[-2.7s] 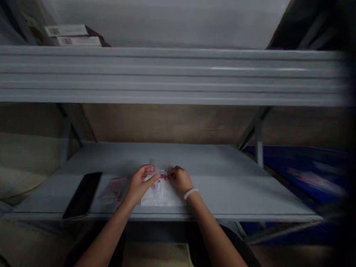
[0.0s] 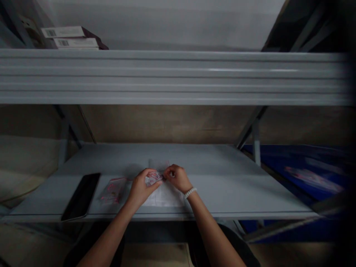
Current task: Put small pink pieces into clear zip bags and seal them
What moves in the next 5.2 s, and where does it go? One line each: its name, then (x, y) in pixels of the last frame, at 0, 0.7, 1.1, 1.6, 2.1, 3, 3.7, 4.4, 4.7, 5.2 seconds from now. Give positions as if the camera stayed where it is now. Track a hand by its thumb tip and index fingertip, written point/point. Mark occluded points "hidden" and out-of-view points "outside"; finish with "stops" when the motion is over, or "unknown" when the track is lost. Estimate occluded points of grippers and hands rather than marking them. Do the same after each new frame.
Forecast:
clear zip bag: (153, 180) (152, 179) (154, 180) (157, 181) (156, 184) (155, 187) (151, 187) (130, 192) (128, 192) (122, 194)
left hand: (160, 181)/(156, 172) (159, 180)/(155, 171) (158, 181)/(155, 172) (155, 175)/(153, 173) (149, 173)/(147, 177) (153, 176)/(154, 176) (150, 174)/(149, 177) (143, 174)/(144, 175) (138, 173)/(139, 172) (130, 177)/(132, 176)
right hand: (167, 175)/(164, 176) (168, 174)/(165, 175) (157, 176)/(156, 176) (165, 176)/(163, 176) (166, 170)/(169, 169) (159, 175)/(161, 176) (161, 174)/(162, 176) (152, 174)/(152, 176) (149, 174)/(149, 179) (142, 183)/(140, 181)

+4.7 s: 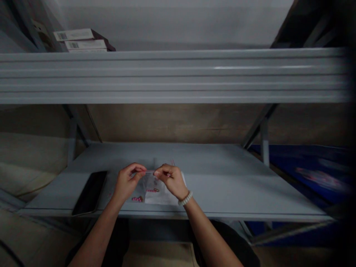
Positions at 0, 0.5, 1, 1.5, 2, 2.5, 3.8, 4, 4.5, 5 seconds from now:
clear zip bag: (146, 185) (136, 190) (136, 188) (124, 188) stops
clear zip bag: (164, 161) (164, 161) (164, 161) (164, 161) (166, 166) (165, 180) (160, 184) (154, 179) (156, 179) (158, 180)
left hand: (144, 171)/(145, 170) (136, 175)/(138, 174) (134, 173)/(137, 168) (160, 166)/(163, 165) (156, 166)/(160, 163) (165, 184)/(162, 189) (164, 188)/(162, 175) (160, 179)/(155, 170) (162, 180)/(158, 171) (164, 180)/(161, 173)
right hand: (156, 172)/(155, 177) (148, 181)/(145, 179) (164, 168)/(157, 166) (174, 172)/(166, 164) (176, 168)/(175, 170) (163, 189)/(167, 193) (170, 179)/(172, 186) (177, 171)/(176, 175) (171, 177)/(168, 178) (173, 168)/(170, 170)

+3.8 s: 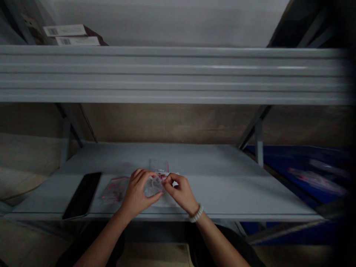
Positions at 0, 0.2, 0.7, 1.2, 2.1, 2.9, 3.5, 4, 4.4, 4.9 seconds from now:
clear zip bag: (155, 185) (149, 180) stops
left hand: (159, 189)/(157, 176) (155, 180)/(150, 171) (157, 181)/(153, 172) (160, 182)/(156, 174) (158, 181)/(154, 174) stops
right hand: (166, 180)/(167, 187) (173, 172)/(172, 176) (166, 178)/(164, 179) (169, 169)/(166, 170) (166, 172)/(164, 173) (163, 175)/(161, 176) (163, 172)/(162, 173) (166, 176)/(163, 176) (159, 171)/(157, 172) (167, 174)/(163, 175)

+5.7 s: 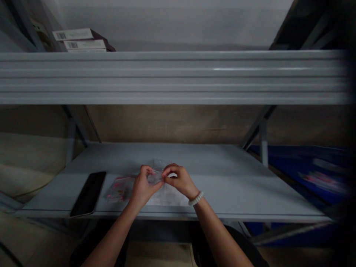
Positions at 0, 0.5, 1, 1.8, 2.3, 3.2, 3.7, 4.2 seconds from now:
clear zip bag: (156, 179) (157, 182) (157, 186) hidden (123, 189) (131, 188) (126, 188) (126, 188)
clear zip bag: (160, 162) (160, 162) (160, 162) (160, 162) (160, 162) (160, 162) (160, 162) (169, 169)
left hand: (161, 180)/(152, 171) (152, 173)/(151, 176) (155, 178)/(157, 176) (144, 172)/(144, 176) (135, 173)/(135, 174) (132, 172)/(137, 167) (157, 168)/(160, 167) (156, 168)/(161, 166)
right hand: (163, 177)/(162, 177) (168, 170)/(173, 166) (164, 176)/(163, 172) (160, 172)/(159, 171) (147, 174)/(147, 178) (164, 168)/(158, 166) (168, 176)/(161, 167) (174, 169)/(174, 171)

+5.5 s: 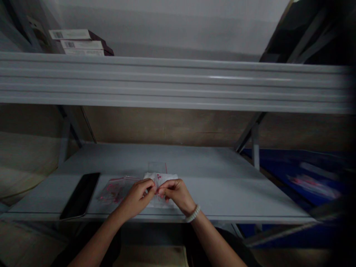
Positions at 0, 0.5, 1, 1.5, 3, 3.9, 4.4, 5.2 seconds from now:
clear zip bag: (157, 186) (153, 187) (152, 188) (143, 180) (148, 181) stops
left hand: (156, 188)/(153, 196) (145, 189)/(141, 195) (157, 195)/(157, 174) (150, 177)/(147, 169) (155, 180)/(151, 173) stops
right hand: (157, 191)/(158, 193) (160, 187)/(161, 190) (161, 184)/(164, 188) (165, 177)/(160, 177) (155, 169)/(152, 170) (157, 170)/(155, 170) (161, 176)/(157, 177) (160, 180)/(158, 181)

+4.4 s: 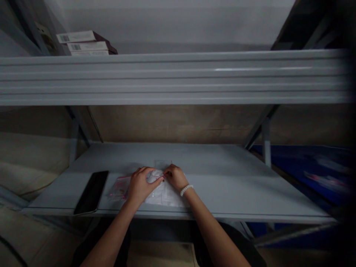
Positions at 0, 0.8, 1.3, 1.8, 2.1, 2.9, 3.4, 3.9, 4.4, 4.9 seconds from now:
clear zip bag: (155, 179) (155, 179) (154, 179) (150, 178) (155, 177) (160, 183) (158, 180) (154, 184) (149, 187) (143, 188)
right hand: (167, 174)/(163, 175) (167, 178)/(165, 179) (167, 170)/(165, 171) (164, 178)/(164, 180) (165, 168)/(165, 171) (167, 170)/(166, 172) (166, 169)/(171, 167) (159, 172)/(163, 173) (161, 173)/(161, 175) (153, 170)/(150, 174)

